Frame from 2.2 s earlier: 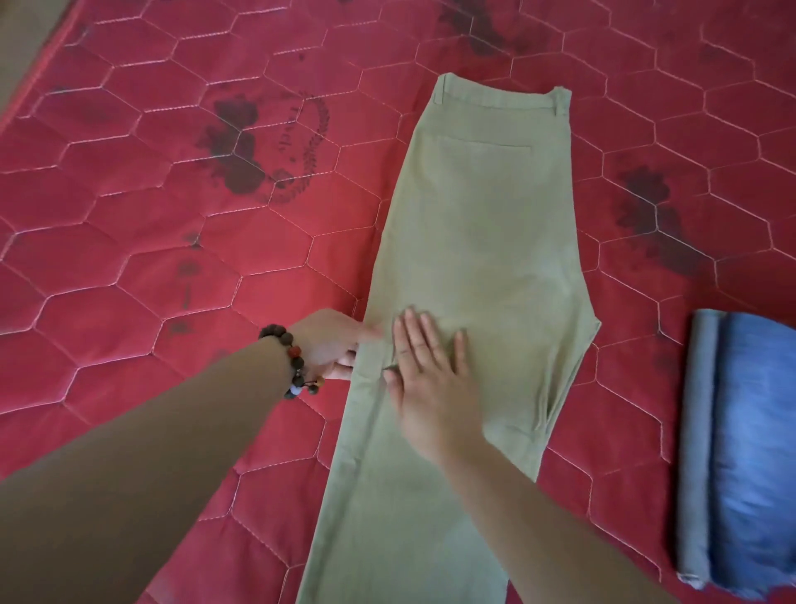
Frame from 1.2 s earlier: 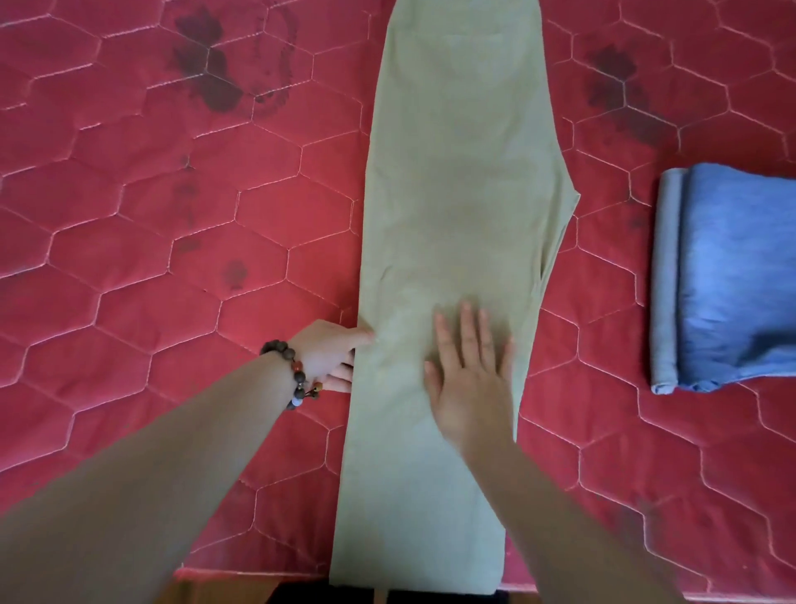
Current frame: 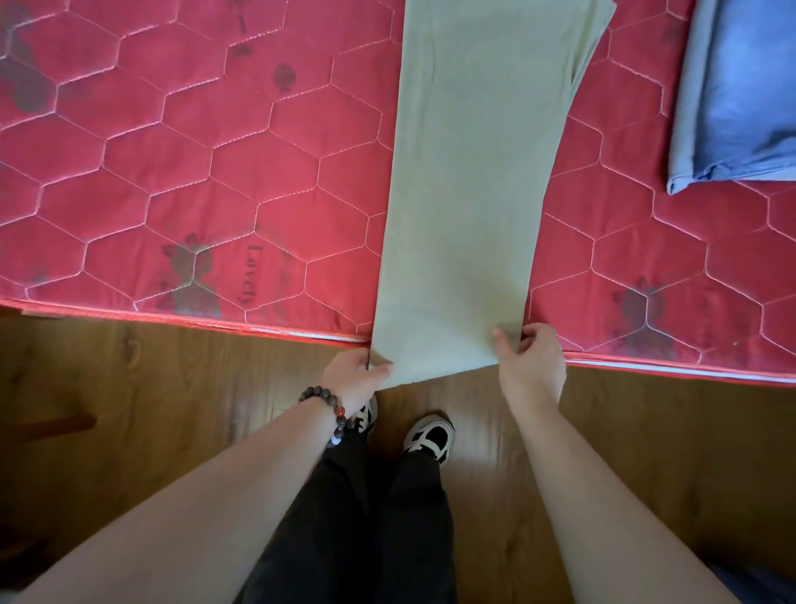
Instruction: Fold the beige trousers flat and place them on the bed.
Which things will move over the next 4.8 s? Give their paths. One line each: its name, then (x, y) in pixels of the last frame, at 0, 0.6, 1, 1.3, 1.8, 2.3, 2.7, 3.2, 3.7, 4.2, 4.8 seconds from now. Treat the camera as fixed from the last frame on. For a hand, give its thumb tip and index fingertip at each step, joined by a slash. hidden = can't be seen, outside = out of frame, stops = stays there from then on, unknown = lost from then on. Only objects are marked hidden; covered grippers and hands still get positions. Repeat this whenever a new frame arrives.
beige trousers: (479, 143) (482, 168) (500, 61) (494, 19) (496, 7) (496, 4) (497, 1) outside outside (499, 12) (494, 32)
left hand: (392, 359)/(392, 361) (386, 396)/(405, 356) (405, 200)/(428, 208) (410, 136)/(412, 167) (444, 85)/(427, 95) (435, 56)/(424, 55) (426, 53)/(414, 43) (412, 17)/(423, 44) (385, 135)/(411, 180) (411, 186)/(398, 208) (452, 203)/(449, 158)
right hand: (494, 328)/(515, 334) (524, 424)/(549, 348) (577, 236)/(555, 210) (522, 168)/(516, 199) (537, 97)/(526, 104) (541, 70)/(542, 82) (529, 77)/(534, 87) (543, 49)/(537, 81) (529, 160)/(517, 204) (512, 222)/(523, 233) (465, 210)/(473, 170)

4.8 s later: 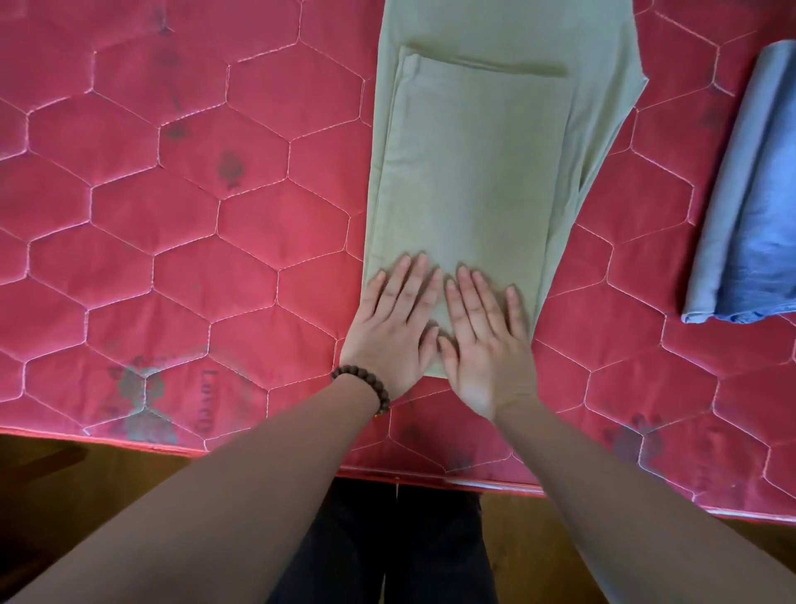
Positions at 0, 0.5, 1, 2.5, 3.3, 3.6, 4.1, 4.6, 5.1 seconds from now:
beige trousers: (485, 137) (497, 95) (489, 71) (490, 91) (486, 135) (505, 65) (506, 52) stops
left hand: (431, 323)/(430, 268) (457, 178)/(462, 119) (463, 162)/(462, 98) (347, 158)/(410, 117) (407, 120)/(405, 142) (405, 93)/(389, 149) (398, 67)/(397, 111) (323, 126)/(341, 123) (367, 169)/(364, 175)
right hand: (446, 329)/(458, 281) (468, 194)/(478, 149) (492, 139)/(496, 90) (595, 222)/(594, 166) (569, 180)/(550, 168) (549, 135)/(547, 175) (577, 117)/(569, 129) (612, 148)/(604, 161) (573, 216)/(582, 223)

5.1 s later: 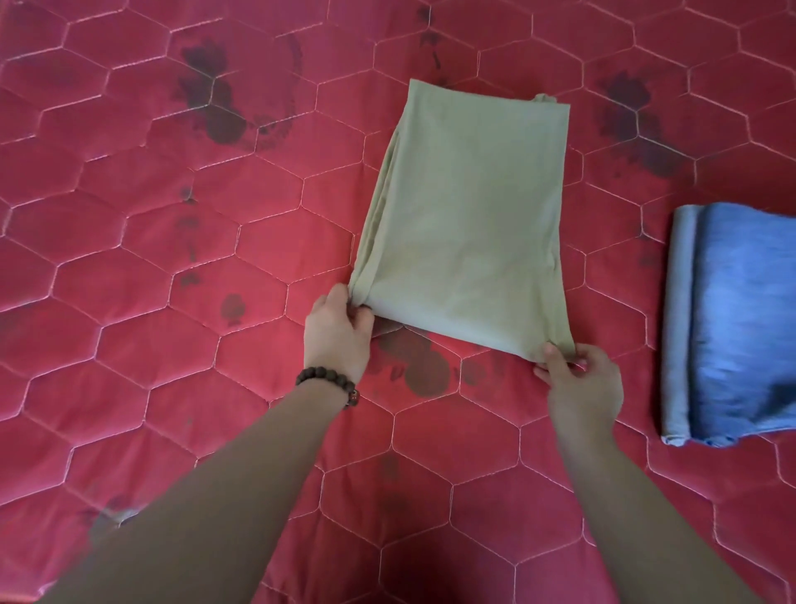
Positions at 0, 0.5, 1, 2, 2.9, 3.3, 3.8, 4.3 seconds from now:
beige trousers: (470, 224) (476, 222) (479, 228) (472, 224) (477, 224) (481, 225) (481, 209) (484, 226)
left hand: (356, 309)/(354, 314) (375, 275)/(362, 303) (390, 288)/(374, 318) (390, 225)/(378, 248) (461, 232)/(452, 186) (457, 187)/(427, 143) (456, 190)/(426, 148) (457, 180)/(428, 136)
right hand: (544, 345)/(553, 350) (569, 331)/(573, 346) (576, 329)/(569, 334) (530, 237)/(551, 235) (504, 179)/(506, 141) (450, 148)/(439, 115) (454, 108)/(452, 93) (490, 118)/(505, 119)

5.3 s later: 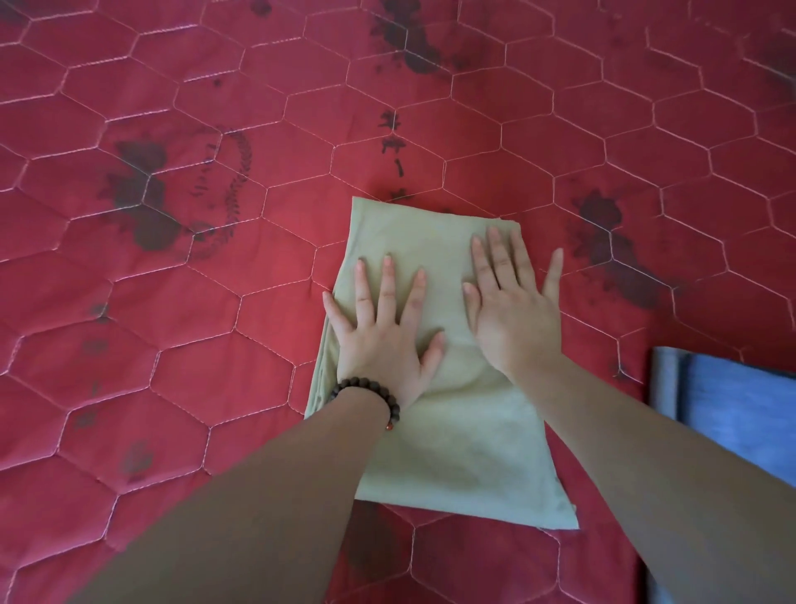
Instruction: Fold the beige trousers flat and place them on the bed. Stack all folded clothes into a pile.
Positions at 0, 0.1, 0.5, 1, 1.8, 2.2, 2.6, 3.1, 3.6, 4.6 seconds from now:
beige trousers: (445, 367) (439, 363) (428, 348) (396, 353) (363, 393) (391, 434) (349, 436) stops
stack of folded blue jeans: (734, 411) (734, 411) (734, 411) (734, 411) (734, 411) (734, 411) (734, 411) (685, 445) (721, 459) (411, 432)
left hand: (439, 331)/(414, 275) (436, 331)/(414, 274) (395, 435)/(357, 365) (366, 527)/(334, 456) (323, 523)/(265, 429) (317, 520)/(288, 422) (617, 570)/(580, 472) (759, 475)/(705, 398) (782, 486)/outside (284, 457)/(231, 377)
right hand: (473, 281)/(485, 239) (450, 312)/(460, 264) (490, 441)/(514, 388) (382, 583)/(432, 519) (428, 432)/(461, 359) (447, 532)/(497, 468) (748, 565)/outside outside outside (496, 475)/(557, 410)

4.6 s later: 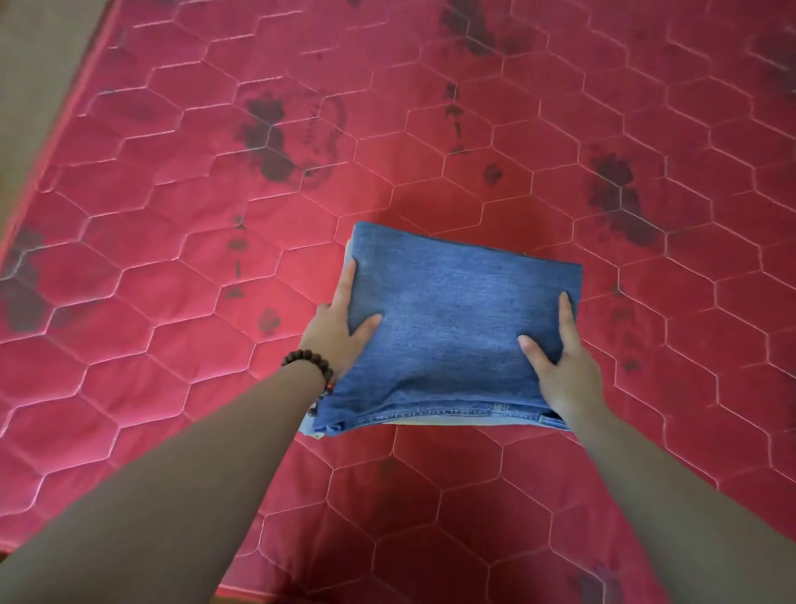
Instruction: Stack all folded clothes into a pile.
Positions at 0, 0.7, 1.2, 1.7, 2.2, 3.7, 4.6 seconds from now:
beige trousers: (435, 421) (435, 423) (587, 432) (568, 421) stops
stack of folded blue jeans: (454, 330) (446, 330) (608, 335) (598, 342) (587, 341) (523, 423) (523, 423)
left hand: (379, 312)/(350, 255) (374, 312)/(348, 310) (523, 311)/(476, 289) (575, 307)/(565, 263) (555, 324)/(542, 275) outside outside
right hand: (521, 333)/(567, 289) (528, 334)/(561, 332) (709, 341)/(711, 340) (566, 327)/(575, 280) (645, 332)/(665, 292) outside outside

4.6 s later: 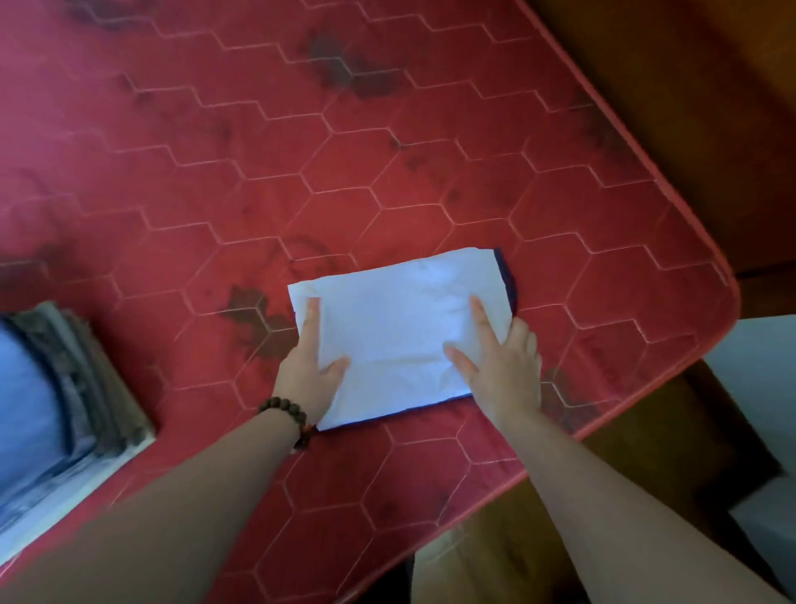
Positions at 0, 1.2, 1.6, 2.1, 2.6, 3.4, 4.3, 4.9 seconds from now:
stack of folded white, navy and maroon clothes: (400, 336) outside outside outside outside outside outside outside
left hand: (344, 354)/(309, 293) outside outside outside outside outside outside outside
right hand: (450, 343)/(480, 296) (101, 381)/(104, 316) outside outside outside outside outside outside

